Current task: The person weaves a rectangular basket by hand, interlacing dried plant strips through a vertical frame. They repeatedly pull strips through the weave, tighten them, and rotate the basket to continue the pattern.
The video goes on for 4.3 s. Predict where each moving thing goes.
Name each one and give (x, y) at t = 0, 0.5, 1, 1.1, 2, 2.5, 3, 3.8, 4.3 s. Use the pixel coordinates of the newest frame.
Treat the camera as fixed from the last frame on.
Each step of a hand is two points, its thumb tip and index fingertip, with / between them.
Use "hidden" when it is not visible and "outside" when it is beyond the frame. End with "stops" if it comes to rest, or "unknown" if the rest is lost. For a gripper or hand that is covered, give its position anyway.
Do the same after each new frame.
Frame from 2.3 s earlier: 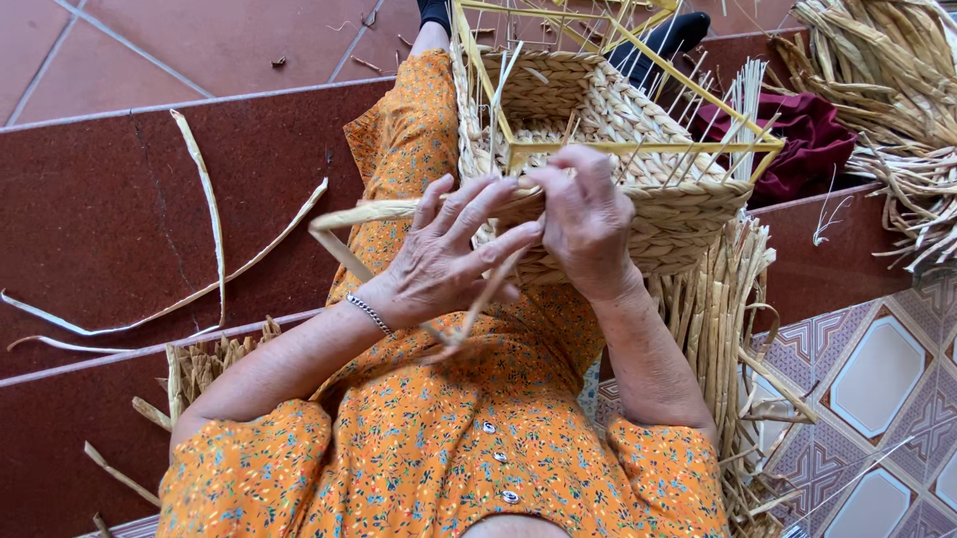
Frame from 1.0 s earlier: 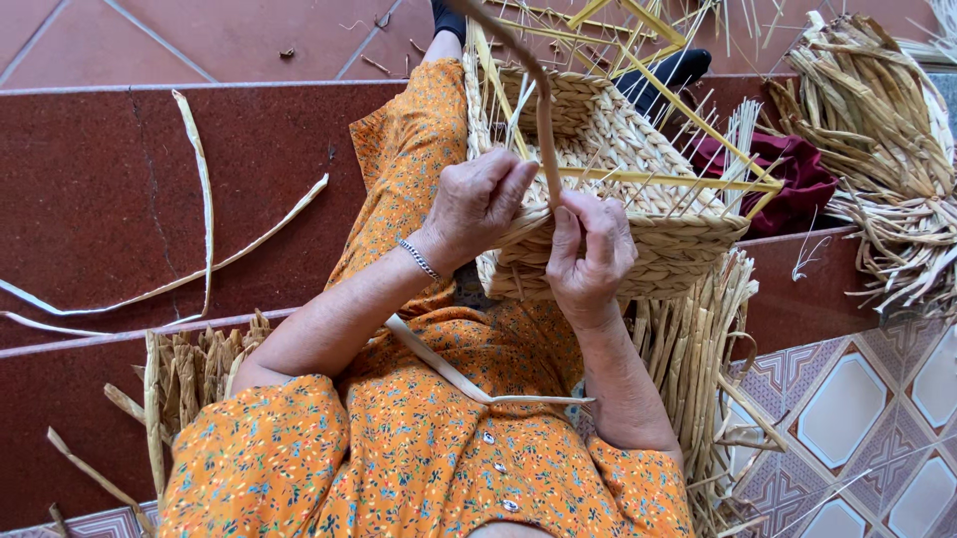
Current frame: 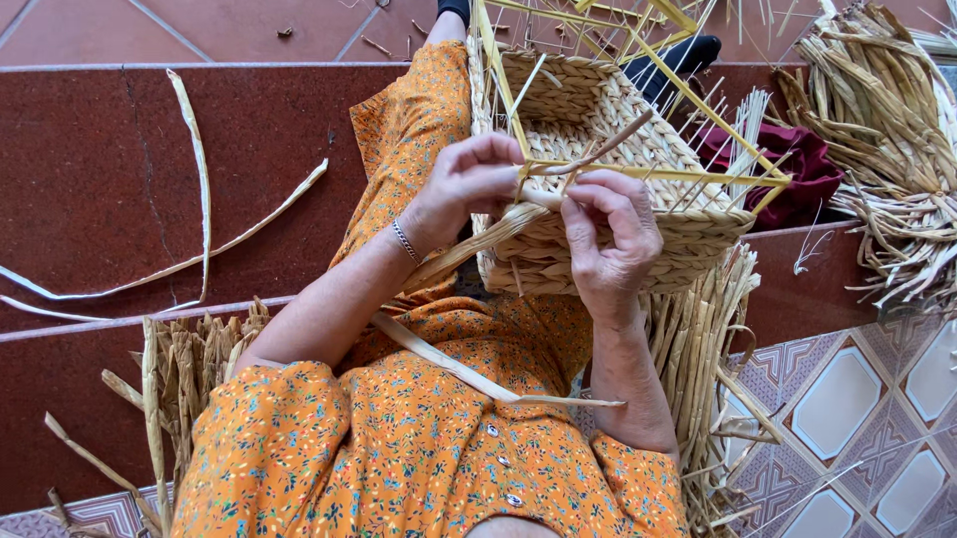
rectangular woven basket with yellow frame: (606, 176) (592, 174) (585, 170) (584, 171) (598, 174) (555, 153) (520, 163) (513, 163) (527, 158)
long wide dried plant strip: (404, 335) (404, 335) (404, 335) (404, 335) (381, 204) outside (553, 126) (592, 112) (562, 94)
short brown-tipped plant strip: (601, 151) (479, 163) (370, 168) (369, 174) (457, 166) (573, 122) (626, 236) (623, 245) (650, 293)
left hand: (510, 176)/(518, 164) (452, 171)/(453, 156) (407, 159)/(425, 200) (407, 161)/(426, 197) (445, 114)/(425, 83) (325, 89)/(283, 50) (384, 154)/(343, 108) (638, 196)/(634, 188) (678, 250)/(687, 237)
right hand: (569, 201)/(577, 195) (555, 199)/(558, 196) (501, 179)/(516, 183) (503, 176)/(519, 184) (530, 173)/(540, 174) (733, 152)/(735, 144) (696, 191)/(703, 176) (694, 199)/(697, 192) (694, 197)/(700, 191)

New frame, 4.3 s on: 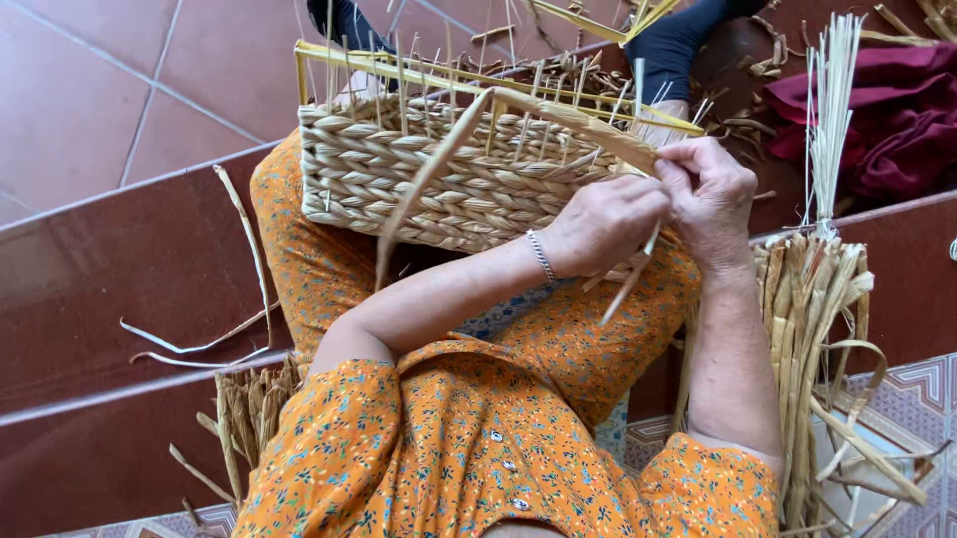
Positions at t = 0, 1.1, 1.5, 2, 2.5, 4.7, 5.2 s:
rectangular woven basket with yellow frame: (478, 164) (466, 169) (472, 168) (473, 167) (476, 170) (461, 183) (456, 167)
long wide dried plant strip: (490, 96) (459, 147) (431, 188) (429, 249) (432, 213) (415, 213) (365, 232)
short brown-tipped plant strip: (636, 269) (557, 216) (603, 125) (571, 131) (593, 151) (544, 154) hidden
left hand: (658, 217)/(659, 201) (601, 188)/(608, 173) (603, 152)/(597, 144) (624, 206)/(620, 197) (566, 166)/(567, 155) unknown
right hand: (665, 156)/(670, 149) (642, 160)/(638, 143) (641, 167)/(641, 154) (632, 158)/(636, 151) (625, 169)/(622, 156) (610, 156)/(620, 152) (609, 180)/(617, 170)

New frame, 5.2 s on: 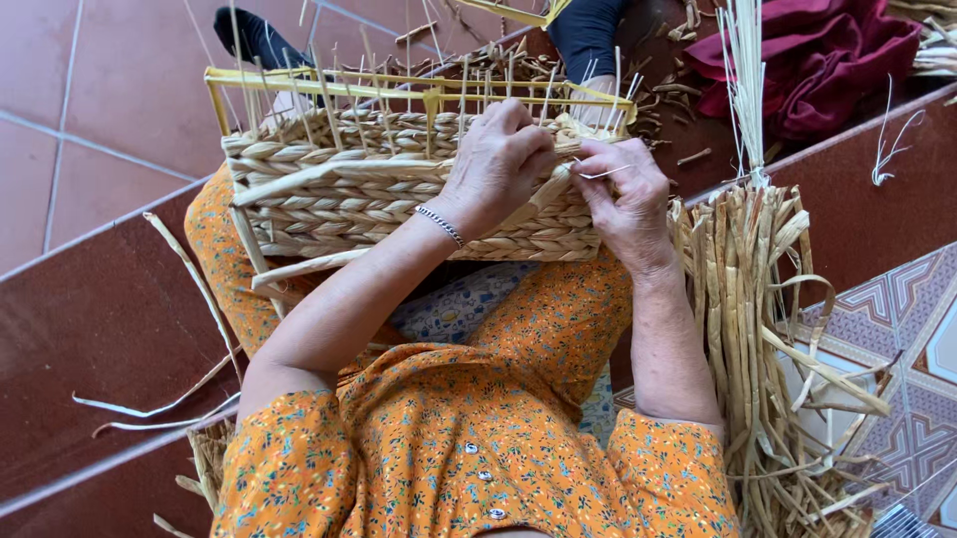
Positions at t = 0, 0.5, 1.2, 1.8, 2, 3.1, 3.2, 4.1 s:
long wide dried plant strip: (336, 260) (352, 249) (297, 189) (334, 248) (340, 245) (408, 245) (416, 239) (377, 123)
long narrow dried plant strip: (321, 170) (333, 161) (301, 87) (299, 187) (337, 82) (370, 165) (363, 169) (364, 170)
left hand: (552, 156)/(545, 147) (572, 170)/(550, 152) (450, 137)/(452, 125) (530, 171)/(528, 172) (538, 193)/(540, 182) (428, 178)/(415, 170) (426, 176)/(418, 161) (489, 173)/(492, 157)
right hand: (574, 170)/(580, 160) (575, 142)/(588, 140) (557, 164)/(550, 148) (558, 150)/(551, 136) (544, 149)/(545, 147) (542, 142)/(551, 150) (541, 140)/(554, 137) (543, 163)/(539, 152)

